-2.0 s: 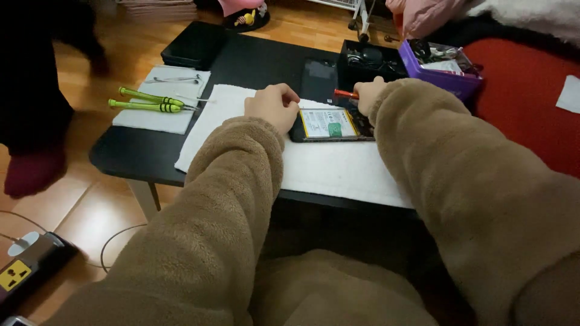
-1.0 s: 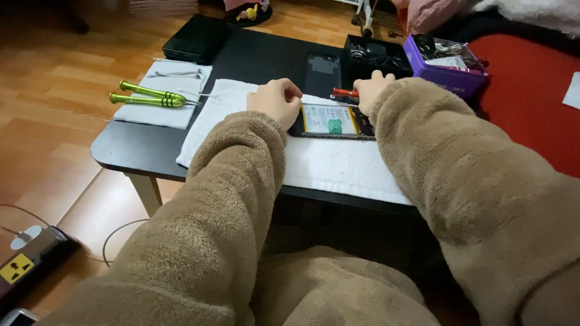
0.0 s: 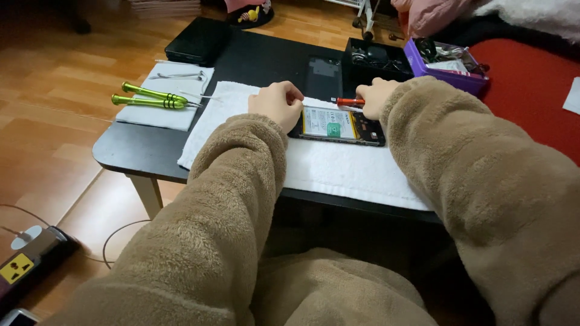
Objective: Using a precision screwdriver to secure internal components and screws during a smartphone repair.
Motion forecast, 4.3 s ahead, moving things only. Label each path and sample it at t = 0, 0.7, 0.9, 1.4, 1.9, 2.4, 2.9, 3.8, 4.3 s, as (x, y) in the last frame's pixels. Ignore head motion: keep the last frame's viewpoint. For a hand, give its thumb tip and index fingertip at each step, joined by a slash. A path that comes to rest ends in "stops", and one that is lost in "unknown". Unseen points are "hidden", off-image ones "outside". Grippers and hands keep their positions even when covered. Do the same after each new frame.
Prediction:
red precision screwdriver: (362, 102) (365, 103) (366, 100) (362, 101) (367, 100) (327, 78) (334, 78) stops
left hand: (296, 100)/(303, 100) (299, 100)/(304, 101) (298, 99)/(304, 100) (299, 100)/(304, 100) (299, 98)/(305, 97) (319, 98)/(313, 93) (322, 93)/(318, 91) (326, 95)/(322, 92) (321, 100)/(322, 100)
right hand: (362, 105)/(358, 102) (365, 105)/(364, 98) (363, 106)/(362, 98) (359, 108)/(363, 97) (362, 107)/(371, 100) (310, 81)/(320, 102) (311, 68)/(320, 92) (309, 73)/(332, 90) (319, 73)/(324, 96)

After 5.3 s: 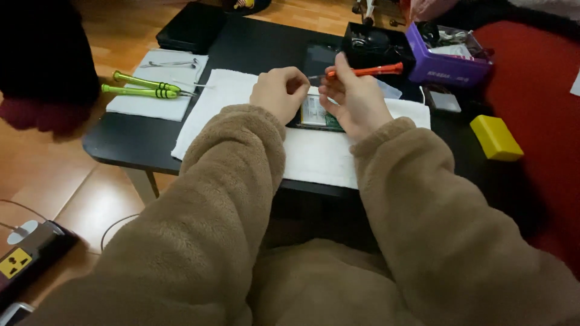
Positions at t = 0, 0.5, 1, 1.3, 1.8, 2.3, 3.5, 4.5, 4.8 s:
red precision screwdriver: (361, 72) (357, 65) (355, 65) (355, 63) (352, 61) (351, 58) (348, 51) (343, 49) (329, 62)
left hand: (307, 84)/(310, 89) (307, 88)/(312, 91) (307, 87)/(311, 92) (305, 84)/(311, 90) (304, 79)/(308, 84) (301, 79)/(310, 80) (300, 89)/(304, 63) (308, 92)/(304, 73) (277, 91)/(288, 78)
right hand: (339, 54)/(328, 73) (331, 59)/(331, 69) (327, 60)/(329, 71) (327, 61)/(327, 67) (324, 59)/(324, 66) (323, 57)/(324, 65) (318, 53)/(320, 64) (313, 63)/(316, 67) (299, 80)/(304, 88)

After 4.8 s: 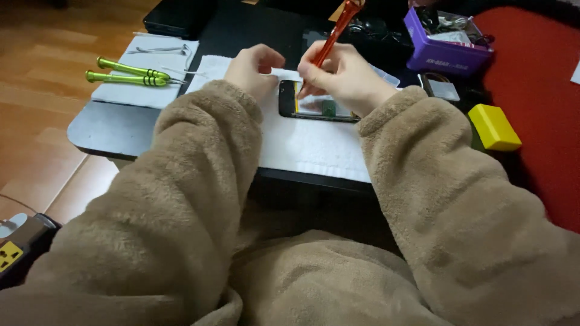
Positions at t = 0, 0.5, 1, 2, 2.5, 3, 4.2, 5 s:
red precision screwdriver: (327, 46) (310, 57) (310, 61) (311, 64) (312, 62) (312, 60) (310, 56) (301, 56)
left hand: (273, 78)/(284, 65) (263, 84)/(286, 75) (270, 82)/(286, 74) (276, 83)/(288, 77) (276, 82)/(288, 76) (276, 84)/(288, 75) (305, 107)/(291, 111) (301, 104)/(287, 107)
right hand: (296, 66)/(301, 75) (286, 86)/(290, 89) (287, 90)/(284, 88) (288, 97)/(281, 90) (290, 98)/(282, 93) (288, 95)/(283, 90) (281, 70)/(283, 58) (291, 64)/(284, 57)

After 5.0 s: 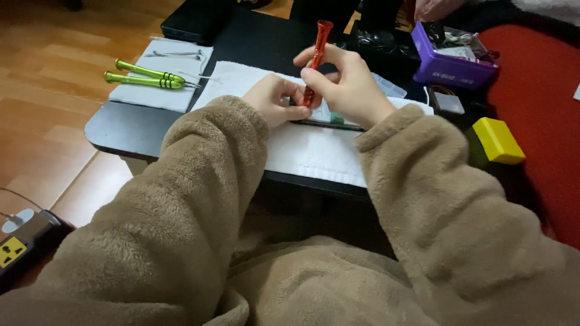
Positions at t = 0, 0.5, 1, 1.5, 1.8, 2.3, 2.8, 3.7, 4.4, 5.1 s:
red precision screwdriver: (314, 65) (315, 65) (322, 66) (320, 67) (317, 67) (317, 67) (321, 69) (356, 27) (380, 84) (377, 76)
left hand: (310, 112)/(297, 114) (314, 107)/(313, 101) (313, 103)/(321, 112) (316, 100)/(322, 99) (308, 99)/(321, 90) (316, 103)/(326, 102) (316, 113)/(317, 98) (297, 104)/(313, 99) (295, 104)/(308, 93) (293, 104)/(310, 97)
right hand: (304, 72)/(297, 66) (299, 74)/(322, 96) (310, 80)/(307, 85) (294, 85)/(305, 88) (303, 84)/(311, 87) (301, 89)/(307, 83) (291, 78)/(317, 96) (340, 24)/(337, 42) (375, 91)/(373, 96) (360, 80)/(365, 93)

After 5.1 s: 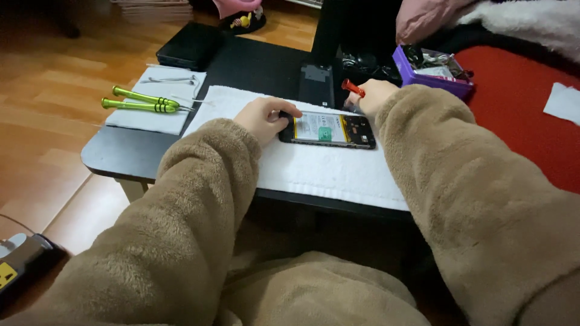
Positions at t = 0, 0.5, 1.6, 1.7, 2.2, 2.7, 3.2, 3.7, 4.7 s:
red precision screwdriver: (363, 94) (364, 95) (353, 100) (352, 100) (351, 100) (352, 100) (355, 98) (353, 100) (365, 84)
left hand: (284, 122)/(300, 115) (284, 121)/(299, 115) (289, 122)/(300, 114) (288, 121)/(300, 115) (289, 122)/(300, 116) (287, 123)/(297, 116) (290, 125)/(299, 115) (301, 124)/(311, 120) (343, 94)/(341, 95)
right hand: (347, 98)/(353, 110) (349, 98)/(351, 110) (365, 126)/(359, 111) (365, 127)/(359, 112) (364, 129)/(363, 117) (362, 129)/(365, 120) (362, 111)/(360, 111) (353, 107)/(357, 101) (343, 94)/(359, 98)

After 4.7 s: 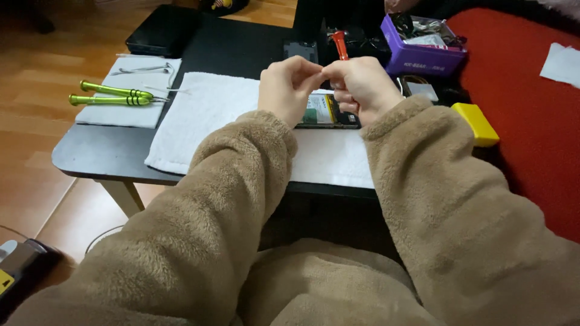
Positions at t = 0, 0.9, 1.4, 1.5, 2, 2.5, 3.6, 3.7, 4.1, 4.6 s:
red precision screwdriver: (344, 60) (323, 71) (371, 48) (380, 48) (372, 80) (373, 71) stops
left hand: (322, 73)/(321, 74) (305, 81)/(306, 78) (305, 81)/(304, 85) (307, 80)/(306, 85) (310, 91)/(310, 86) (313, 92)/(315, 89) stops
right hand: (322, 73)/(339, 76) (316, 76)/(309, 80) (364, 24)/(341, 34) (410, 10)/(344, 44) (344, 67)/(347, 74) (360, 58)/(348, 73) (359, 61)/(345, 75) stops

